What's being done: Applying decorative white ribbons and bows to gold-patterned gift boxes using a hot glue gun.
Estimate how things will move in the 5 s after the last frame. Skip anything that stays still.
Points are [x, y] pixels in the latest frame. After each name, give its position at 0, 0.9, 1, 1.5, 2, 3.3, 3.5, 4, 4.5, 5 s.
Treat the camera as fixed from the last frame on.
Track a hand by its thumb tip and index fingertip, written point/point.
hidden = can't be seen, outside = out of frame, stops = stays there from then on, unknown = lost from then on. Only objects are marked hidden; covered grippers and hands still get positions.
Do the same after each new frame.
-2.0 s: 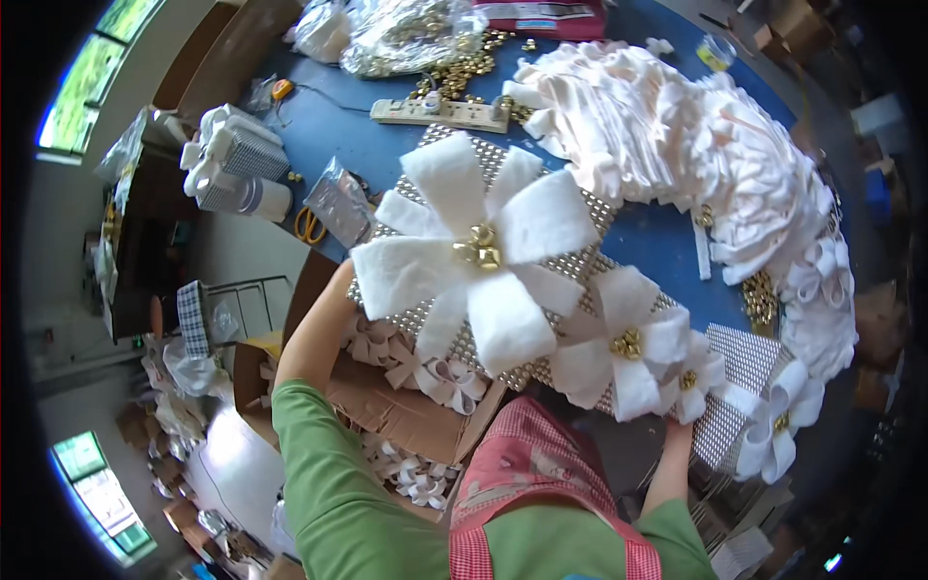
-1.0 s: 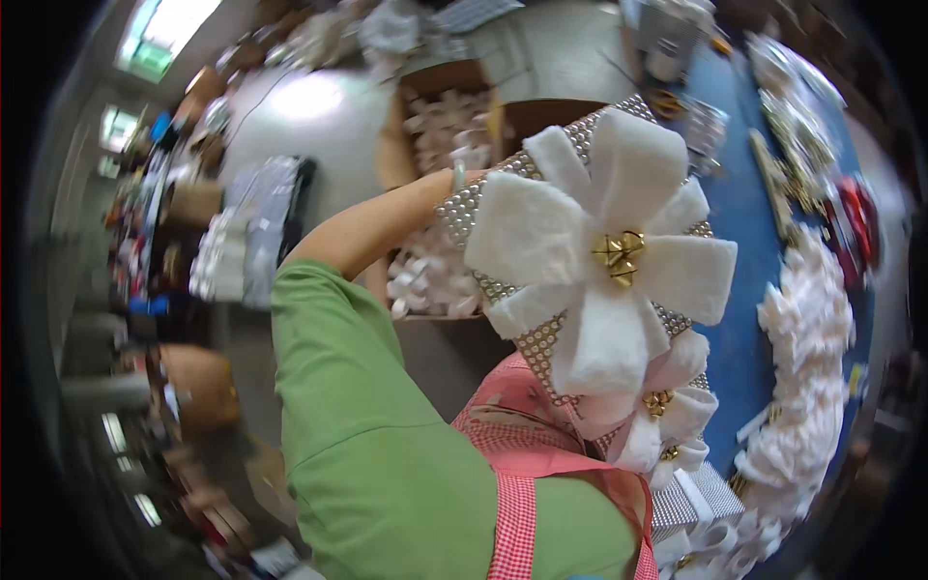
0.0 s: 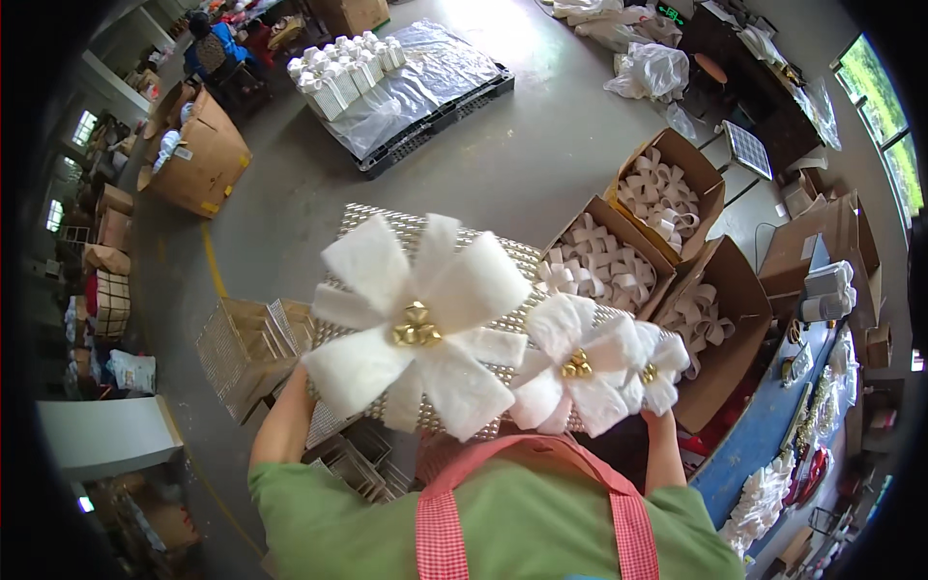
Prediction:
set of three gift boxes with white bows: [551, 360] [431, 200] [427, 182] [407, 102] [399, 79] stops
right hand: [649, 258]/[635, 248] [548, 125]/[541, 129] [539, 110]/[531, 116] [471, 38]/[467, 45] [433, 36]/[431, 42] [480, 76]/[481, 82] [520, 116]/[519, 123] [464, 219]/[460, 229] [531, 241]/[528, 248] [520, 249]/[517, 254]

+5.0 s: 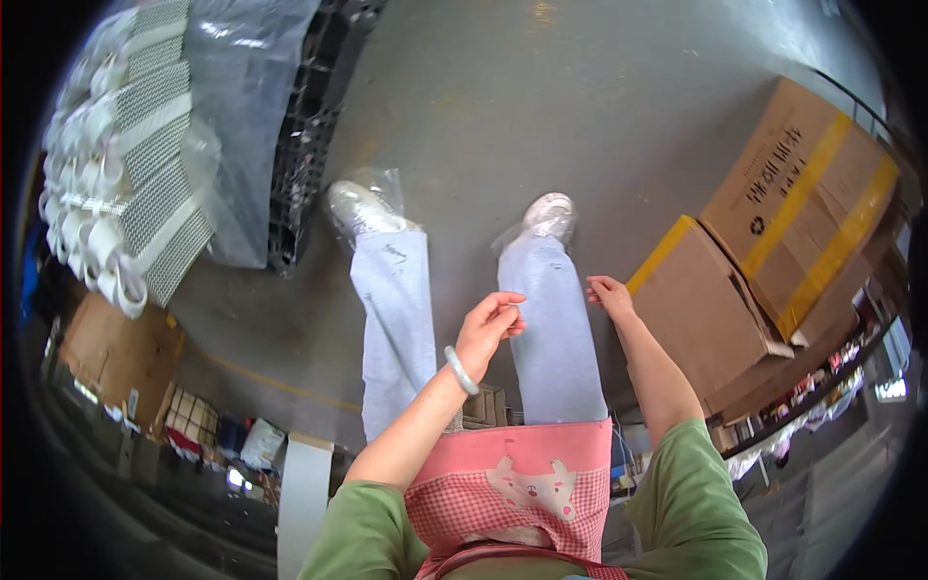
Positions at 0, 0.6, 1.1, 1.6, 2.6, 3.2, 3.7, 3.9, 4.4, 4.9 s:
left hand: [522, 308]/[530, 301] [498, 299]/[507, 290] [514, 312]/[521, 298] [466, 285]/[478, 266] [471, 232]/[485, 223] [576, 454]/[578, 447] [679, 380]/[679, 366] [698, 413]/[700, 410] [694, 505]/[678, 507] [688, 522]/[668, 521]
right hand: [601, 282]/[595, 281] [588, 272]/[585, 270] [578, 305]/[576, 298] [556, 374]/[550, 372] [314, 424]/[308, 415] [344, 445]/[336, 434] [434, 465]/[430, 455] [476, 470]/[471, 462] [584, 491]/[585, 484] [646, 483]/[647, 478]

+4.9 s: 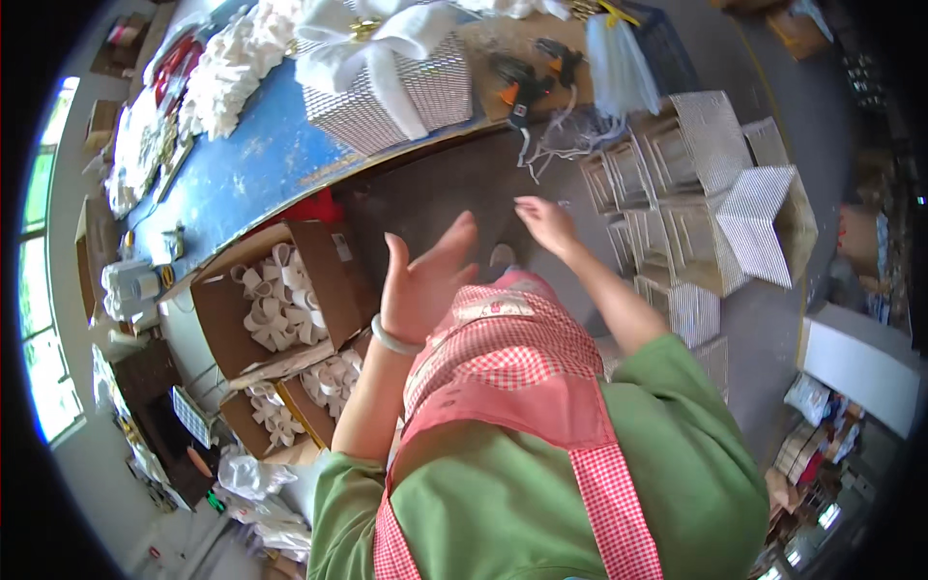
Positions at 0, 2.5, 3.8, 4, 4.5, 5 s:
large gift box with white bow: [384, 80] [384, 80] [385, 50] [383, 56] [383, 61] [193, 156]
right hand: [528, 205]/[527, 199] [509, 209]/[508, 211] [516, 68]/[513, 69] [508, 61]/[506, 61] [521, 53]/[509, 60] [305, 92]/[306, 99]

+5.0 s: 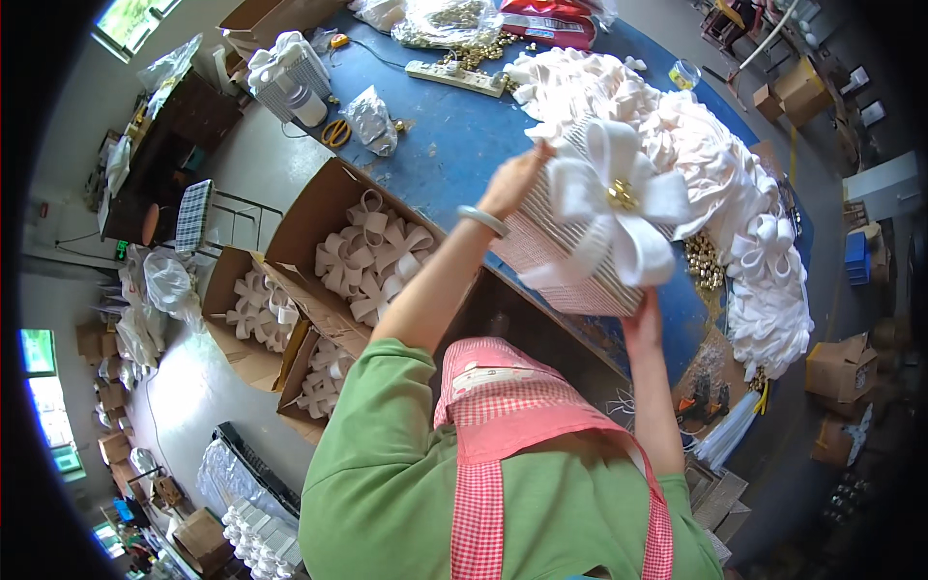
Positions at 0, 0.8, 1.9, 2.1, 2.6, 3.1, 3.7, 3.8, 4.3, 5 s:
large gift box with white bow: [592, 220] [470, 139] [480, 135] stops
medium open gold-patterned box: hidden hidden [706, 576] outside outside outside [710, 564] [714, 565] [767, 481] [705, 331]
small open gold-patterned box: hidden hidden [706, 574] [705, 569] [704, 562] outside outside outside [663, 569] [758, 482]
left hand: [548, 143]/[559, 155] [383, 127]/[394, 121] [661, 461]/[655, 462] [662, 509]/[658, 508] [667, 501]/[663, 500] [689, 541]/[689, 539] [685, 569]/[685, 567] [700, 570]/[698, 567] [769, 446]/[757, 443] [682, 316]/[677, 312]
right hand: [657, 281]/[643, 270] [564, 212]/[566, 206] outside [681, 577]/[684, 573] [677, 570]/[682, 566] outside outside outside outside [753, 518]/[750, 526]

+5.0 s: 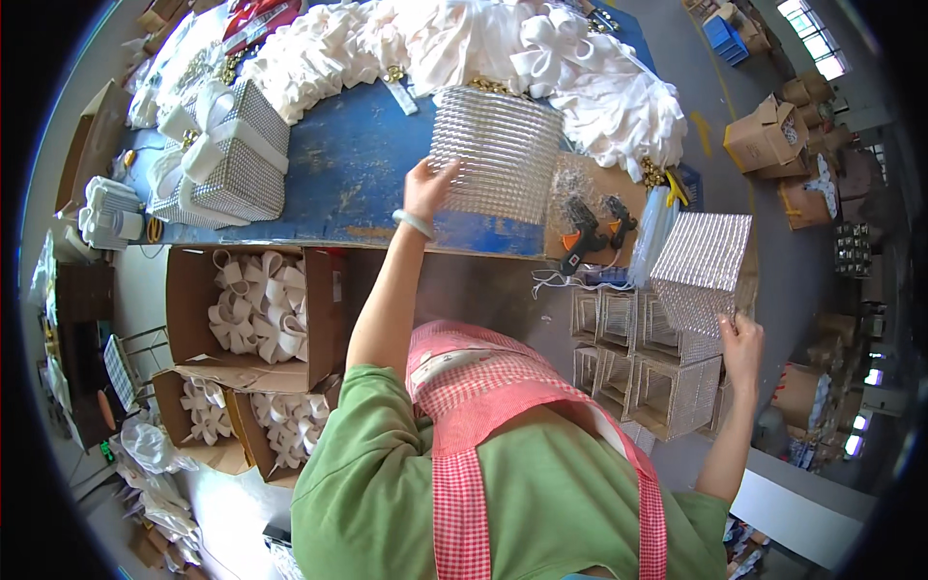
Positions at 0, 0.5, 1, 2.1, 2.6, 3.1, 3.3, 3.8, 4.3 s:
medium open gold-patterned box: [493, 157] [480, 177] [466, 171] [476, 175] stops
small open gold-patterned box: [706, 271] [469, 51] [336, 143] [360, 140] stops
white ribbon strip: hidden hidden hidden hidden hidden [460, 56] [461, 52] [431, 54] [418, 84]
left hand: [462, 161]/[462, 163] [491, 219]/[496, 211] [469, 241]/[480, 216] [395, 193]/[411, 181] [413, 116]/[425, 109] [465, 96]/[472, 92] [467, 96]/[470, 94] [412, 93]/[410, 96] [387, 116]/[390, 107]
right hand: [733, 315]/[739, 326] [523, 90]/[513, 81] [357, 158]/[358, 161] [595, 330]/[592, 330] [557, 335]/[554, 332] [525, 397]/[520, 399] [514, 384]/[510, 388] [531, 339]/[525, 340] [561, 311]/[554, 307]

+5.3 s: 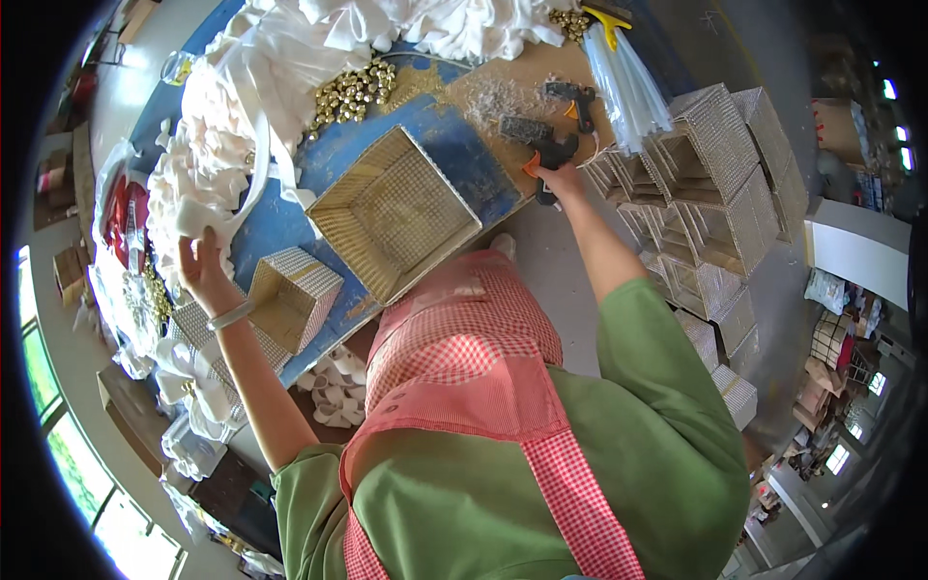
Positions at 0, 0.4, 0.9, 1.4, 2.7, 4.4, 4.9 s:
white ribbon strip: [244, 196] [289, 192] [313, 211] hidden [310, 216] hidden [458, 328]
large gray hot glue gun: [539, 145] [556, 131] [459, 237] [471, 236] [468, 227] [530, 152] [537, 202]
left hand: [212, 231]/[204, 219] [296, 242]/[288, 228] [334, 248]/[330, 234] unknown
right hand: [538, 168]/[554, 163] [563, 171]/[572, 157] [502, 264]/[518, 252] [506, 260]/[526, 257] [490, 253]/[514, 240] [548, 160]/[553, 161] [460, 286]/[459, 289]

